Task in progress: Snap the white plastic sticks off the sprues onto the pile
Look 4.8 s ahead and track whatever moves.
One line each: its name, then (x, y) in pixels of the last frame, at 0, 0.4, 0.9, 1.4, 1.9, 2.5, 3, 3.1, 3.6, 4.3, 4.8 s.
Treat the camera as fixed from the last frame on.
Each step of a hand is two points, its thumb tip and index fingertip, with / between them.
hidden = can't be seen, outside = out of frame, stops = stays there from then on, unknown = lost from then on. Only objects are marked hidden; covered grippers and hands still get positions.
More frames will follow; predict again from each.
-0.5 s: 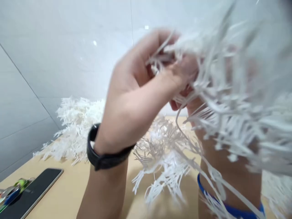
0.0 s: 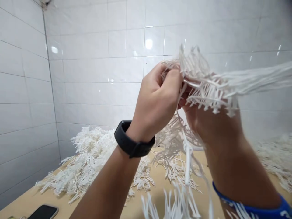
white branched plastic sprue: (187, 125) (187, 94) (147, 113) (157, 154) outside outside outside outside outside outside outside
left hand: (179, 68)/(179, 88) (164, 3)/outside (149, 36)/(145, 42) (173, 99)/(173, 109) (181, 188)/(184, 195) (183, 194)/(185, 198) (182, 197)/(188, 201) (181, 198)/(190, 203) (183, 203)/(189, 208) (184, 196)/(187, 191) (190, 199)/(189, 202)

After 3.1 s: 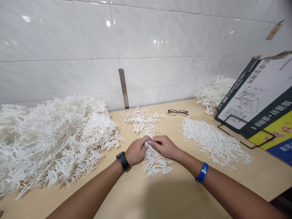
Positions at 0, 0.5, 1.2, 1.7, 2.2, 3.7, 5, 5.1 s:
left hand: (145, 145)/(152, 145) (146, 149)/(151, 149) (148, 143)/(150, 139) (151, 144)/(151, 145) (152, 147)/(151, 150) (154, 145)/(148, 152) (152, 145)/(151, 151) (153, 145)/(151, 150)
right hand: (150, 143)/(157, 149) (153, 146)/(155, 152) (163, 132)/(173, 139) (152, 144)/(153, 149) (151, 149)/(158, 151) (152, 147)/(159, 151) (165, 131)/(168, 136) (163, 132)/(163, 133)

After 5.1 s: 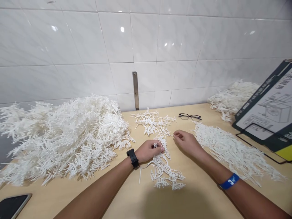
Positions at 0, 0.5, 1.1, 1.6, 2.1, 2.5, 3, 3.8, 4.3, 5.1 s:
left hand: (165, 149)/(162, 153) (165, 152)/(163, 137) (165, 153)/(169, 145) (163, 143)/(164, 150) (165, 146)/(165, 152) (163, 143)/(164, 150) (163, 144)/(165, 154) (160, 138)/(160, 147) (160, 137)/(163, 147) (161, 146)/(166, 142)
right hand: (175, 136)/(175, 137) (167, 143)/(163, 142) (162, 150)/(163, 152) (164, 146)/(167, 154) (164, 147)/(170, 155) (164, 149)/(173, 157) (166, 151)/(168, 157) (165, 150)/(169, 157) (183, 127)/(188, 139) (163, 146)/(168, 155)

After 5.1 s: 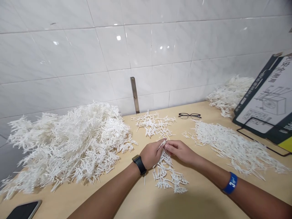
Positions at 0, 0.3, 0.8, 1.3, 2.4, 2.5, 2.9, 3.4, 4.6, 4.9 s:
white branched plastic sprue: (167, 169) (170, 170) (170, 170) (169, 170) (166, 168) (165, 169) (165, 170) (164, 171) (160, 166) (161, 166)
left hand: (163, 147)/(167, 143) (163, 153)/(169, 141) (166, 148)/(170, 149) (163, 142)/(162, 153) (162, 142)/(164, 153) (164, 144)/(165, 154) (166, 147)/(165, 156) (164, 145)/(162, 156) (155, 135)/(157, 144) (155, 136)/(158, 144)
right hand: (165, 146)/(170, 154) (167, 140)/(172, 156) (165, 151)/(172, 159) (165, 149)/(171, 157) (167, 143)/(172, 152) (165, 147)/(169, 154) (164, 150)/(169, 156) (165, 151)/(166, 158) (183, 126)/(189, 134) (192, 123)/(194, 129)

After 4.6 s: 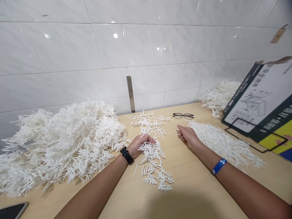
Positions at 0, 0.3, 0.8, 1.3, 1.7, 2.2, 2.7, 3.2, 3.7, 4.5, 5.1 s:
white branched plastic sprue: (154, 164) (155, 164) (155, 164) (156, 165) (155, 165) (159, 169) (162, 171) (162, 171) (163, 173) (163, 168) (159, 170)
left hand: (150, 134)/(151, 143) (150, 135)/(153, 143) (151, 135)/(152, 143) (152, 135)/(155, 144) (150, 133)/(158, 142) (157, 144)/(166, 145) (161, 150)/(167, 145) (161, 151)/(170, 150) (169, 160)/(168, 150) (158, 143)/(159, 150) (158, 142)/(157, 146)
right hand: (176, 125)/(182, 133) (185, 123)/(187, 128) (190, 122)/(184, 123) (183, 124)/(180, 123) (163, 139)/(160, 140) (157, 148)/(155, 148) (156, 159)/(160, 156) (157, 152)/(158, 154) (156, 153)/(158, 154) (162, 148)/(166, 151) (158, 148)/(161, 151)

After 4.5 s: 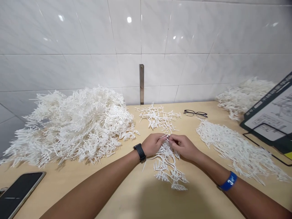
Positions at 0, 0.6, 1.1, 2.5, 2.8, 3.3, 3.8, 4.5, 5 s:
white branched plastic sprue: (169, 162) (165, 164) (166, 165) (168, 163) (168, 164) (167, 169) (164, 175) (160, 174) (161, 172)
left hand: (166, 137)/(166, 145) (166, 136)/(165, 140) (166, 138)/(166, 143) (166, 136)/(162, 138) (168, 138)/(164, 139) (169, 139)/(163, 144) (172, 142)/(165, 147) (170, 138)/(160, 143) (167, 135)/(163, 143)
right hand: (170, 143)/(174, 146) (166, 142)/(169, 146) (168, 144)/(175, 148) (170, 136)/(170, 141) (166, 141)/(171, 147) (166, 144)/(174, 150) (167, 147)/(174, 153) (174, 135)/(180, 144) (182, 128)/(190, 138)

